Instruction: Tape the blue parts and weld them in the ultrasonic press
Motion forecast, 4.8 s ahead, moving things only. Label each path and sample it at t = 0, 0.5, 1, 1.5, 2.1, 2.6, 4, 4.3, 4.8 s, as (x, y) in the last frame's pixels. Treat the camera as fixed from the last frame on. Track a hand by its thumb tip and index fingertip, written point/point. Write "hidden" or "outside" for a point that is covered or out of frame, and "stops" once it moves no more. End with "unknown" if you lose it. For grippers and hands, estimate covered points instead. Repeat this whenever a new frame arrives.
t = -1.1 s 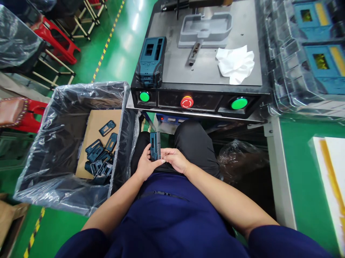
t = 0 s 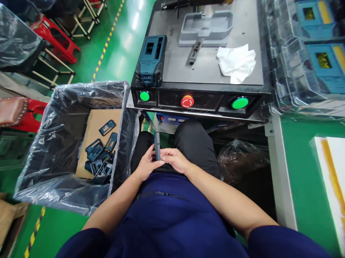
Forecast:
blue plastic housing cover: (157, 146) (161, 146) (151, 151) (151, 151) (150, 151) (150, 151) (154, 150) (151, 152) (157, 157)
left hand: (163, 162)/(155, 144) (151, 156)/(155, 148) (140, 148)/(147, 148) (138, 143)/(147, 148) (138, 142)/(147, 148) (137, 143)/(145, 147) (146, 152)/(148, 149) (147, 154)/(144, 146) (153, 160)/(154, 160)
right hand: (162, 159)/(157, 153) (169, 142)/(168, 136) (164, 146)/(162, 145) (165, 146)/(162, 146) (164, 146)/(162, 146) (164, 149)/(162, 146) (166, 143)/(163, 141) (164, 145)/(162, 141) (165, 139)/(162, 141)

